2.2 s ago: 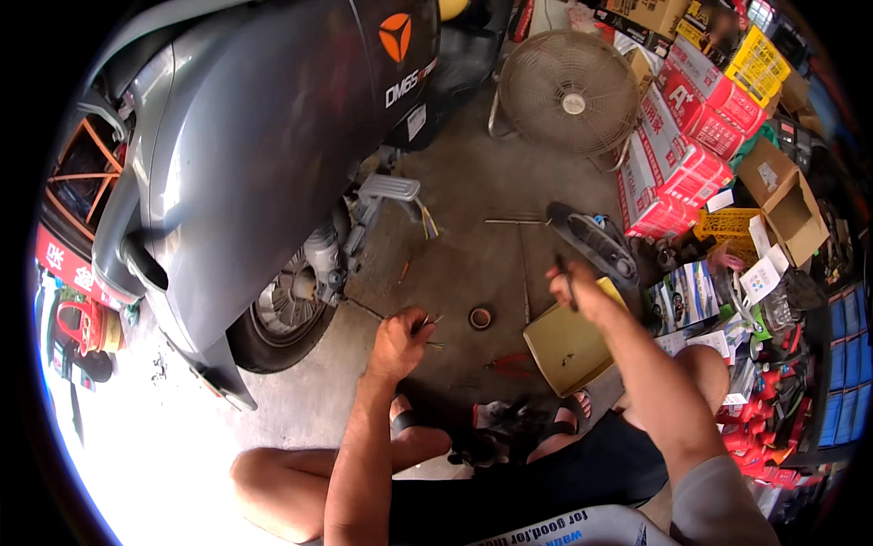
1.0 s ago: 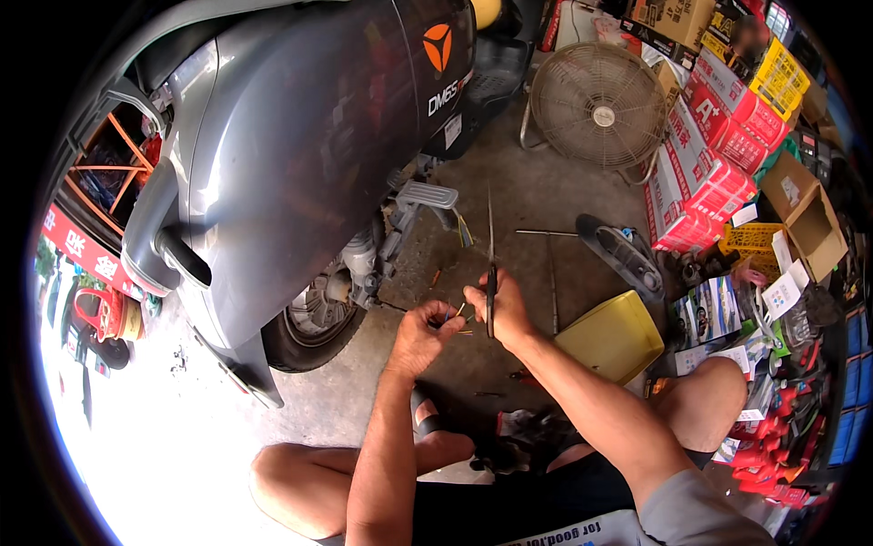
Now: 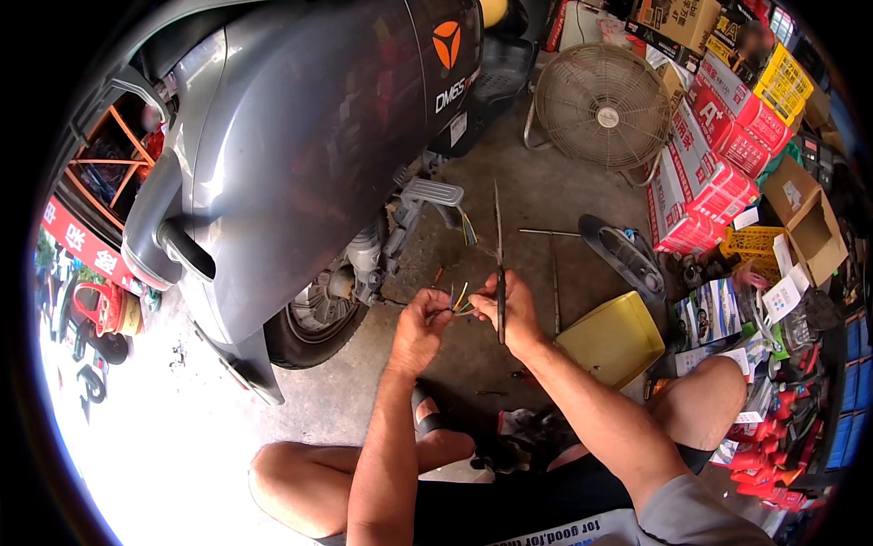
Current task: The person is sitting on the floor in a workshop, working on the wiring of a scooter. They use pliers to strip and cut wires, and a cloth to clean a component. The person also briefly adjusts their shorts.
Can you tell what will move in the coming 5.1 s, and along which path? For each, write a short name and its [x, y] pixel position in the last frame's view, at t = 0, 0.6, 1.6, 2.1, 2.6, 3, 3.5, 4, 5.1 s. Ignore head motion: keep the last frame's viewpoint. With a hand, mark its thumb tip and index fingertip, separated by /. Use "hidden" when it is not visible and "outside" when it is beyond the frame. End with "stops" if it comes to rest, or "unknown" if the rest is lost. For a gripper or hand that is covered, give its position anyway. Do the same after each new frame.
large black-handled scissors: [501, 269] [496, 270] [494, 282] [506, 301] [504, 308] [488, 314] [489, 316] [489, 315] [497, 300]
left hand: [449, 315]/[448, 303] [460, 315]/[457, 309] [443, 307]/[439, 304] [457, 308]/[453, 309] [463, 303]/[459, 303] [464, 305]/[461, 309] [465, 306]/[461, 309] [466, 308]/[461, 310] [470, 298]/[465, 301]
right hand: [473, 297]/[488, 286] [474, 297]/[485, 283] [460, 292]/[472, 289] [496, 323]/[510, 319] [513, 349]/[529, 332] [503, 347]/[519, 329] [503, 347]/[520, 333] [507, 347]/[523, 328] [522, 326]/[531, 311]

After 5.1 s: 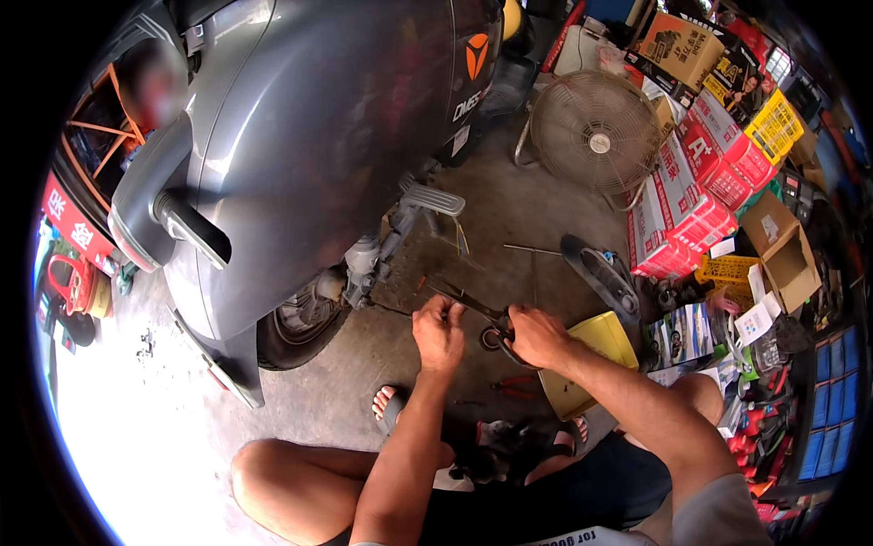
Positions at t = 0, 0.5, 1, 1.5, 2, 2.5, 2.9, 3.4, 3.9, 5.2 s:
large black-handled scissors: [484, 311] [471, 312] [484, 315] [488, 326] [490, 326] [482, 325] [490, 335] [484, 332] [483, 328] [487, 325]
black cable with colored wire ends: [449, 313] [430, 319] [440, 312] [401, 319] [402, 318] [401, 318] [401, 321] [400, 320] [399, 322] [444, 320]
left hand: [459, 308]/[454, 311] [442, 312]/[442, 323] [455, 308]/[447, 315] [474, 317]/[451, 330] [461, 317]/[459, 328] [461, 321]/[458, 329] [477, 324]/[455, 331] [477, 325]/[448, 335] [478, 323]/[448, 334] [463, 320]/[448, 330]
right hand: [508, 338]/[518, 324] [498, 334]/[504, 321] [498, 341]/[509, 335] [506, 354]/[515, 346] [507, 353]/[515, 342] [505, 351]/[515, 335] [507, 362]/[514, 353] [501, 354]/[509, 350] [502, 351]/[512, 347] [511, 353]/[520, 339]

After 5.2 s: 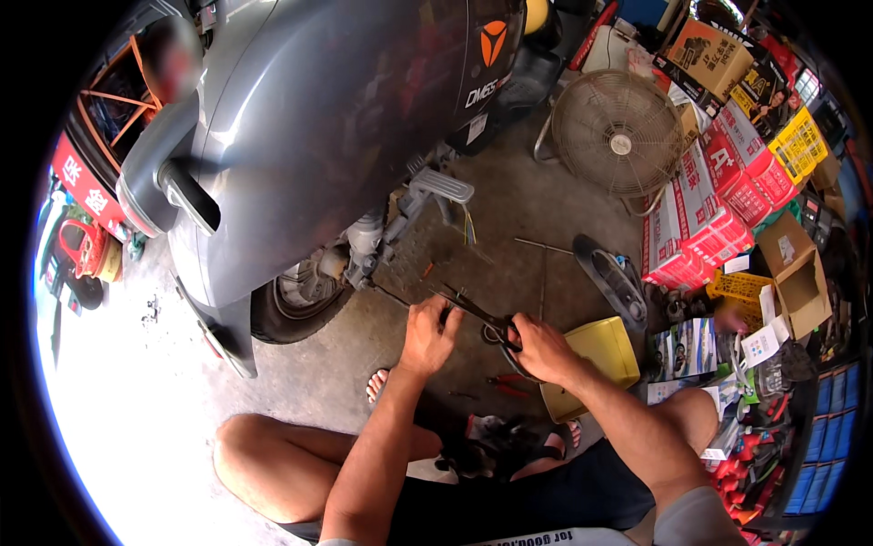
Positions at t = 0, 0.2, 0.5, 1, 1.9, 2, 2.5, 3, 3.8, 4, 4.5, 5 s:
large black-handled scissors: [488, 318] [482, 313] [473, 304] [445, 304] [474, 314] [471, 318] [478, 326] [481, 323] [516, 327] [506, 315] [481, 285] [491, 288]
black cable with colored wire ends: [445, 308] [437, 306] [427, 306] [411, 318] [431, 316] [431, 315] [393, 302] [393, 305] [444, 308] [444, 306] [437, 306] [443, 303]
left hand: [463, 310]/[447, 319] [450, 306]/[441, 312] [438, 305]/[434, 308] [415, 311]/[417, 306] [458, 310]/[444, 317] [458, 308]/[440, 320] [469, 305]/[446, 316] [472, 304]/[443, 318] [444, 318]/[442, 308] [446, 315]/[442, 306] stops
right hand: [509, 348]/[520, 335] [502, 343]/[512, 327] [501, 328]/[507, 307] [479, 311]/[476, 288] [492, 339]/[506, 334] [489, 345]/[506, 342] [482, 357]/[494, 351] [489, 351]/[499, 347] [500, 352]/[503, 342] [486, 339]/[493, 329] [451, 301]/[465, 299] [456, 308]/[471, 300]

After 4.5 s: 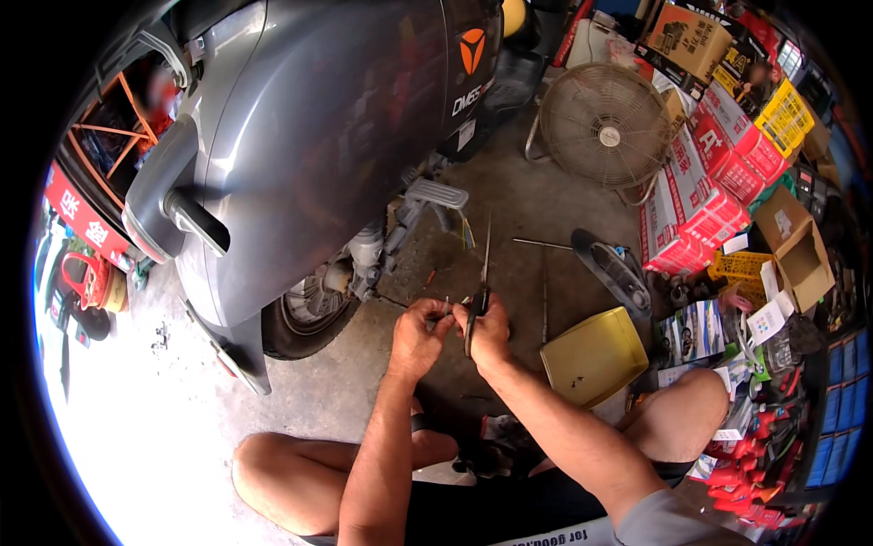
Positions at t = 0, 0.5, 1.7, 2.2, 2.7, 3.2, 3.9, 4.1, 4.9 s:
large black-handled scissors: [483, 287] [493, 289] [492, 289] [498, 294] [504, 295] [508, 296] [505, 297] [501, 292] [487, 292]
left hand: [451, 318]/[448, 311] [447, 314]/[444, 309] [442, 309]/[437, 306] [435, 305]/[434, 304] [443, 309]/[441, 308] [446, 312]/[442, 309] [447, 311]/[441, 312] [451, 311]/[444, 310] outside/[340, 534]
right hand: [455, 305]/[469, 301] [461, 311]/[474, 302] [458, 313]/[474, 303] [463, 311]/[477, 302] [471, 310]/[483, 302] [475, 311]/[488, 306] [471, 313]/[485, 305] [469, 308]/[482, 299] [477, 275]/[476, 275]

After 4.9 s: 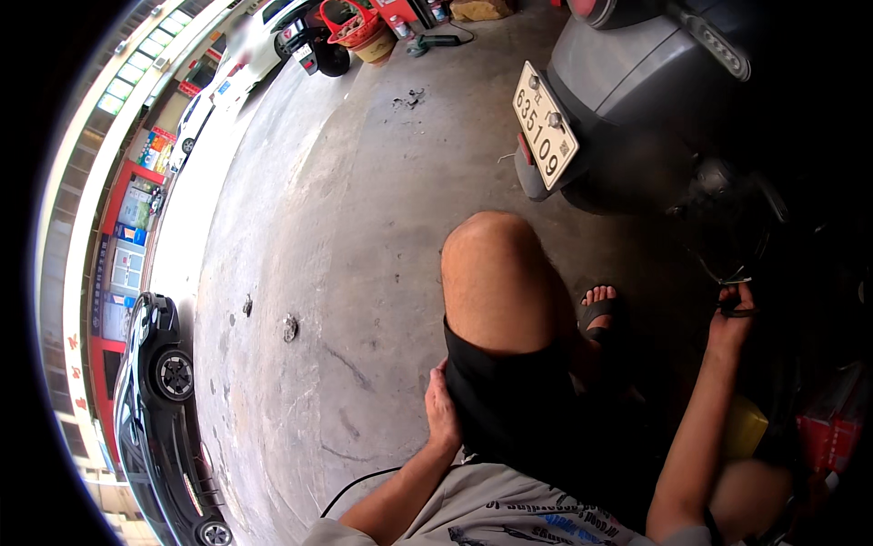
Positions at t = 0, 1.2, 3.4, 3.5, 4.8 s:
large black-handled scissors: [738, 300] [739, 300] [707, 392] stops
black cable with colored wire ends: [724, 277] [724, 277] [699, 258] [700, 257] [720, 269]
left hand: [431, 365]/[451, 354] [442, 356]/[462, 344] [697, 264]/[697, 252] [696, 262]/[697, 249] [692, 268]/[699, 247]
right hand: [743, 281]/[743, 280] [746, 286]/[747, 285] outside outside outside/[541, 531]

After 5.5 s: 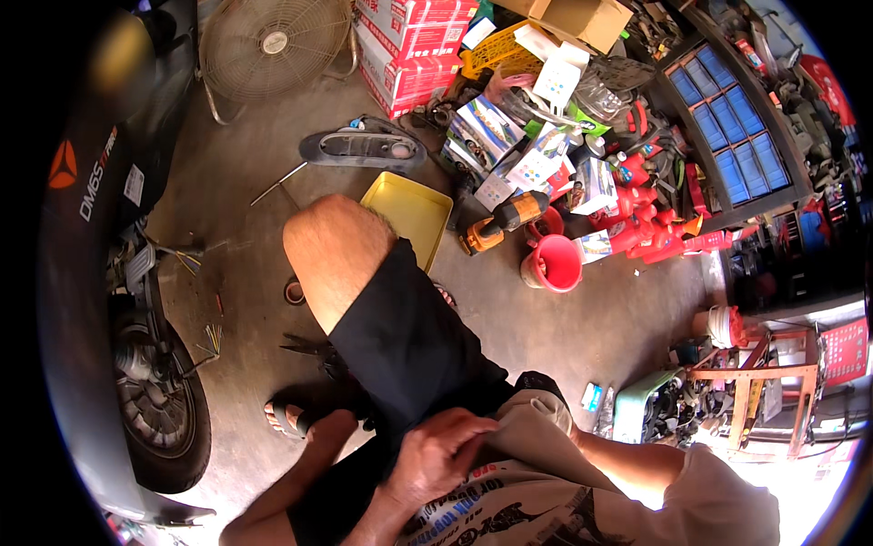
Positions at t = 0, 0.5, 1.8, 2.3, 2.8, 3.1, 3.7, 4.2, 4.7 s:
left hand: [479, 438]/[489, 425] [505, 405]/[507, 396] [406, 496]/[400, 473] [442, 435]/[424, 394] [450, 432]/[447, 406] [437, 442]/[435, 418] [448, 427]/[443, 398] [491, 396]/[482, 376] [487, 399]/[477, 377]
right hand: [532, 410]/[512, 413] [552, 388]/[517, 396] [501, 367]/[490, 378] [517, 376]/[513, 381] [527, 385]/[519, 386] [517, 387]/[515, 394] [510, 388]/[485, 382] [513, 386]/[510, 390] [509, 380]/[513, 390]

